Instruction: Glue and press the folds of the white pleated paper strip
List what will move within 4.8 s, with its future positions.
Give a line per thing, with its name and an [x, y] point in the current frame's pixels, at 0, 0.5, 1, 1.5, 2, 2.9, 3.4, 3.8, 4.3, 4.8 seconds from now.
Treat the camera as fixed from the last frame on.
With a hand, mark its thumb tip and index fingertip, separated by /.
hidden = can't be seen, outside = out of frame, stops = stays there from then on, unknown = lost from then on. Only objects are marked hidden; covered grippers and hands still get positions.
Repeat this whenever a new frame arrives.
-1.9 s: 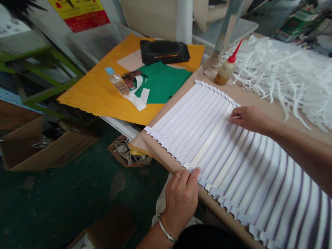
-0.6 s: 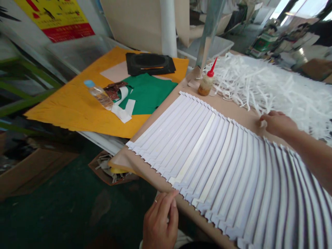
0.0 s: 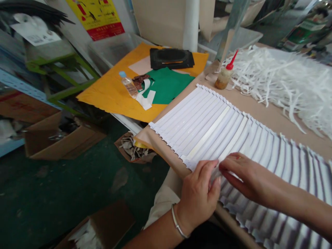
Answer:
thin white tape strip: [236, 154] [210, 163] [205, 150] [204, 146] [209, 134] [209, 134] [209, 133] [207, 133] [207, 133] hidden
left hand: [216, 179]/[218, 166] [195, 170]/[196, 176] [186, 166]/[188, 169] [187, 167]/[191, 159] [186, 166]/[191, 157] [185, 164]/[191, 156] [184, 163]/[191, 156] [184, 163]/[190, 155] [178, 187]/[182, 181] outside/[171, 236]
right hand: [225, 171]/[223, 176] [198, 171]/[200, 174] [197, 154]/[201, 157] [198, 148]/[201, 150] [218, 126]/[220, 128] [228, 112]/[230, 113] [228, 108]/[230, 109] [242, 108]/[241, 109] outside [313, 151]/[321, 159]

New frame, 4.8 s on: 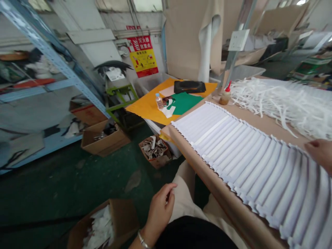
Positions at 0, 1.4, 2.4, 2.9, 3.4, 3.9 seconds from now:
thin white tape strip: hidden [208, 158] [202, 133] [202, 130] [206, 126] [206, 124]
left hand: [174, 191]/[179, 187] [197, 170]/[199, 169] [187, 150]/[189, 150] [191, 145]/[194, 141] stops
right hand: [293, 143]/[299, 149] [199, 170]/[200, 173] [200, 138]/[203, 141] [200, 135]/[202, 137] [212, 127]/[214, 130] [215, 122]/[218, 124]

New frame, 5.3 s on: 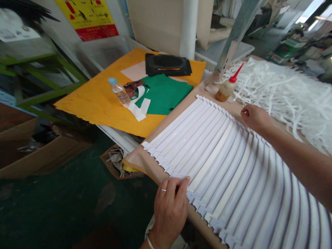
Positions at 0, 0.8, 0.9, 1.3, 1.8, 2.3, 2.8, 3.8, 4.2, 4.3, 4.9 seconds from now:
thin white tape strip: hidden [264, 154] [260, 180] [248, 204] [208, 181] [199, 169] [198, 163] [203, 145] [206, 142] [206, 143] [203, 144]
left hand: [181, 189]/[189, 179] [207, 222]/[212, 209] [217, 223]/[219, 207] [200, 203]/[203, 208] [185, 188]/[187, 184] [181, 183]/[180, 188] [183, 187]/[187, 175] [180, 184]/[185, 173] [179, 183]/[185, 172] [179, 183]/[186, 172] [177, 184]/[182, 173]
right hand: [244, 115]/[243, 114] [248, 170]/[241, 168] [236, 198]/[225, 191] [207, 205]/[206, 198] [192, 189]/[197, 192] [193, 169]/[197, 169] [195, 164]/[198, 165] [215, 131]/[218, 132] [227, 117]/[230, 118] [227, 117]/[229, 117] [255, 114]/[252, 114]

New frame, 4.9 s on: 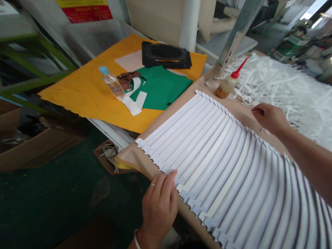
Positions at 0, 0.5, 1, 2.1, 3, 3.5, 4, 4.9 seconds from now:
thin white tape strip: hidden [271, 128] [237, 167] [186, 163] [195, 141] stops
left hand: [173, 184]/[178, 172] [174, 201]/[181, 191] [203, 183]/[209, 193] [172, 184]/[175, 180] [173, 179]/[178, 168] [172, 179]/[178, 167] [171, 179]/[177, 167] [169, 183]/[173, 173]
right hand: [255, 113]/[252, 113] [265, 128]/[264, 127] [220, 183]/[210, 181] [185, 161]/[187, 164] [211, 125]/[215, 127] [208, 127]/[211, 128] [222, 113]/[224, 115] unknown

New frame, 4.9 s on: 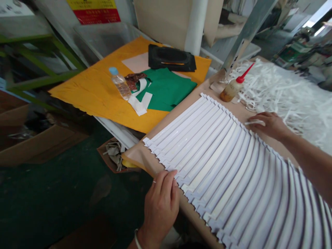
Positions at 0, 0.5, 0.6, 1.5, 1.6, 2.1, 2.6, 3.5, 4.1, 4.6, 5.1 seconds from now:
thin white tape strip: hidden [251, 144] [237, 179] [188, 154] [188, 152] [191, 145] [193, 138] [197, 136] [196, 135] [197, 138] hidden
left hand: [174, 182]/[178, 172] [193, 192]/[198, 181] [206, 195]/[206, 182] [168, 178]/[171, 175] [168, 179]/[173, 174] [173, 175]/[176, 164] [170, 174]/[176, 163] [170, 174]/[175, 163] [169, 174]/[175, 162] [167, 175]/[171, 165] [171, 186]/[176, 179]

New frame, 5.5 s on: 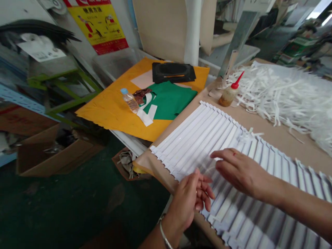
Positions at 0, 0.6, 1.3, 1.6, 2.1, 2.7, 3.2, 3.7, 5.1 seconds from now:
thin white tape strip: [233, 147] [216, 175] [187, 153] [186, 152] [186, 151] [193, 139] [193, 138] [194, 136] [195, 143]
left hand: [200, 170]/[209, 183] [192, 183]/[197, 195] [169, 180]/[174, 173] [171, 176]/[175, 166] [174, 170]/[177, 159] [173, 171]/[176, 160] [172, 171]/[176, 159] [171, 171]/[176, 160] [169, 181]/[172, 174]
right hand: [223, 169]/[219, 172] [199, 180]/[203, 185] [183, 153]/[187, 156] [183, 153]/[186, 155] [183, 152]/[187, 153] [208, 126]/[212, 128] [205, 127]/[208, 128] [216, 115]/[219, 116] [225, 126]/[228, 128]

